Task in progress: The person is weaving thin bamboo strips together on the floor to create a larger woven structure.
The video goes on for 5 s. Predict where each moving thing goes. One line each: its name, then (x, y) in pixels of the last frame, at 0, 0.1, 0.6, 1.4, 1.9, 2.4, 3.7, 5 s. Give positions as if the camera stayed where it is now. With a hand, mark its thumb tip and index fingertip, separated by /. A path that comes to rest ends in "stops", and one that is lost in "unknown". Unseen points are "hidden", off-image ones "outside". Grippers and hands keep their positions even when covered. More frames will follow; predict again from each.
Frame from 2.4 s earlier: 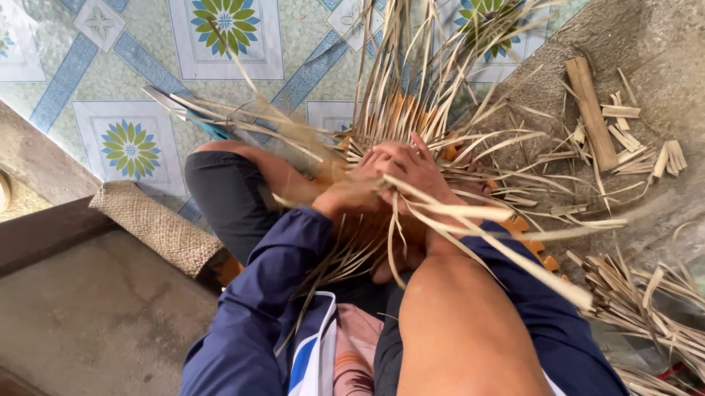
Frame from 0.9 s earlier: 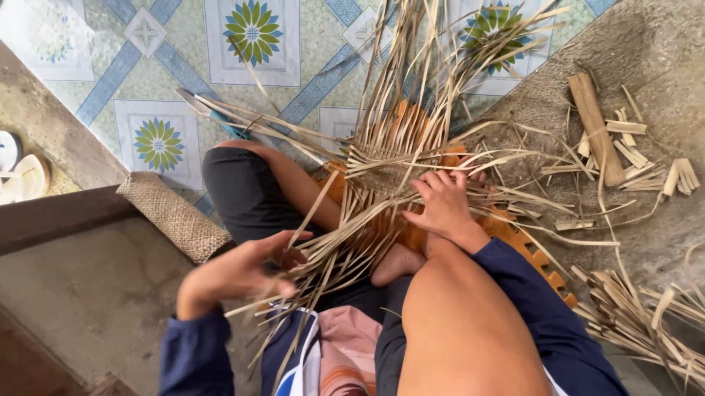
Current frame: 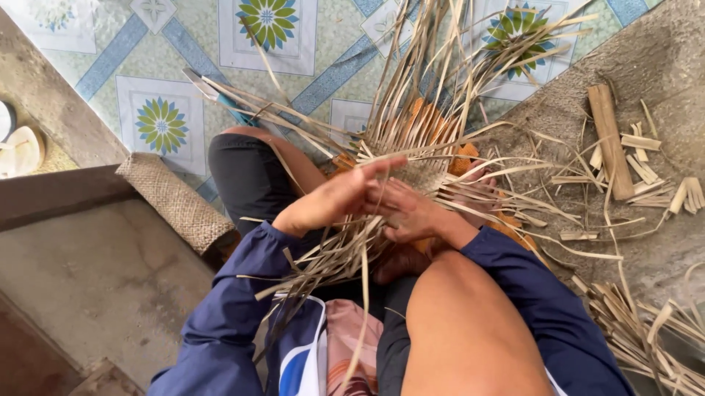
partly woven bamboo strip mat: (410, 176) (410, 175) (403, 177) (407, 170) (405, 169) (414, 168) (408, 168) (429, 169)
left hand: (359, 165)/(404, 153) (342, 145)/(363, 121) (399, 249)/(412, 245) (441, 190)/(442, 186) (454, 175)/(454, 171) (454, 204)/(448, 192) (376, 157)/(376, 163) (421, 167)/(433, 147)
right hand: (384, 232)/(359, 204) (387, 237)/(351, 187) (418, 198)/(404, 179) (482, 197)/(487, 179) (456, 179)/(452, 162) (455, 176)/(451, 168) (425, 183)/(423, 168) (458, 172)/(459, 161)

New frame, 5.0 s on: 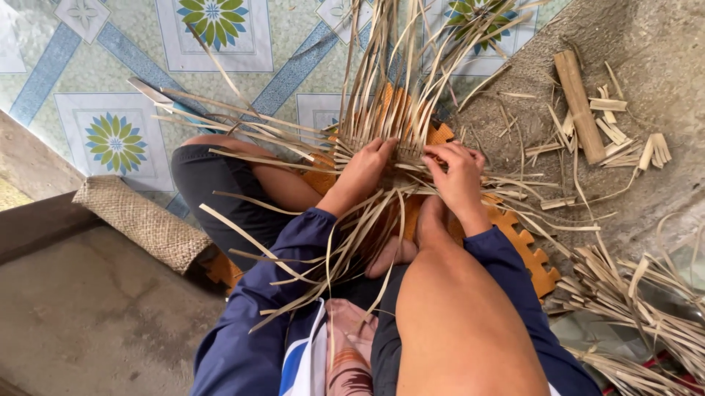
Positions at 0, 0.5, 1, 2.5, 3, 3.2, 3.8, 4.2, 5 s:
partly woven bamboo strip mat: (394, 162) (395, 164) (394, 162) (377, 160) (375, 160) (374, 161) (369, 161) stops
left hand: (387, 160)/(396, 138) (378, 156)/(385, 150) (389, 168)/(385, 150) (417, 202)/(388, 163) (342, 195)/(365, 157) (325, 203)/(338, 187) (308, 226)/(301, 222) (352, 197)/(324, 189) (313, 157)/(312, 162)
right hand: (424, 161)/(423, 151) (421, 162)/(419, 156) (416, 155)/(416, 150) (389, 164)/(394, 162) (380, 171)/(386, 164) (375, 194)/(381, 162) (375, 192)/(377, 160) (383, 180)/(377, 160) (371, 196)/(374, 160)

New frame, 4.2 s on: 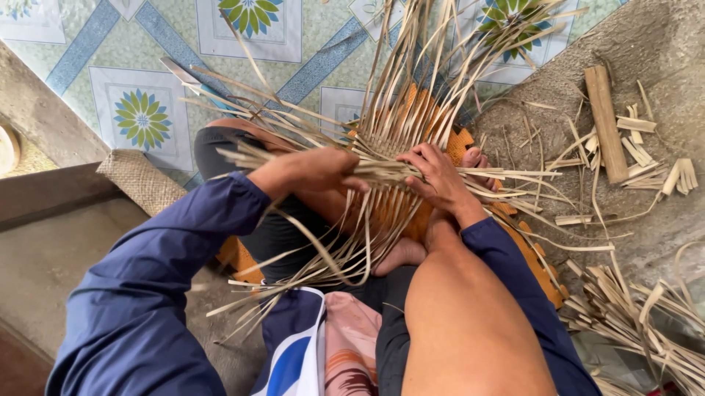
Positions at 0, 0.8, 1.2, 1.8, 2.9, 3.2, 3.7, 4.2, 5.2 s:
partly woven bamboo strip mat: (392, 157) (385, 158) (385, 157) (394, 143) (395, 149) stops
left hand: (371, 191)/(343, 181) (332, 149)/(330, 154) (333, 170)/(325, 156) (361, 123)/(358, 117) (369, 132)/(368, 124) (370, 134)/(371, 131) (371, 130)/(371, 129) (375, 134)/(374, 136) (383, 141)/(379, 141)
right hand: (403, 178)/(398, 157) (388, 193)/(395, 157) (397, 179)/(397, 157) (398, 175)/(403, 156) (365, 159)/(362, 153) (383, 133)/(377, 124) (376, 158)/(372, 156) (389, 141)/(386, 129) (396, 147)/(393, 136)

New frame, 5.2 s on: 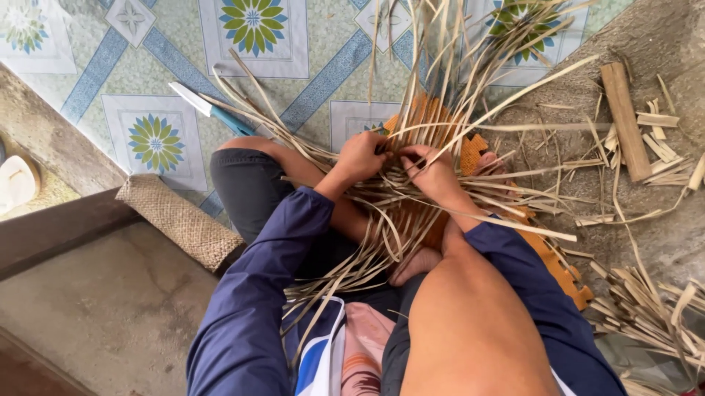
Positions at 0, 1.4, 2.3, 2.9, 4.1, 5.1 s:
left hand: (389, 157)/(386, 157) (395, 158)/(398, 153) (407, 162)/(400, 158) (408, 163)/(402, 159) (405, 151)/(399, 146) (409, 161)/(404, 166)
right hand: (403, 161)/(400, 151) (403, 187)/(402, 181) (416, 158)/(415, 144) (404, 192)/(405, 186) (419, 179)/(430, 157) (422, 184)/(416, 173)

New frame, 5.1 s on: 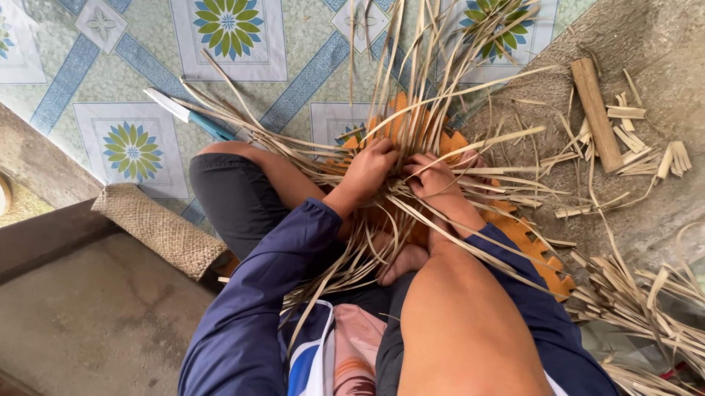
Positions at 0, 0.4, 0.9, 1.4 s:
right hand: (410, 180)/(403, 170) (412, 138)/(414, 125) (416, 182)/(413, 180) (429, 179)/(431, 157)

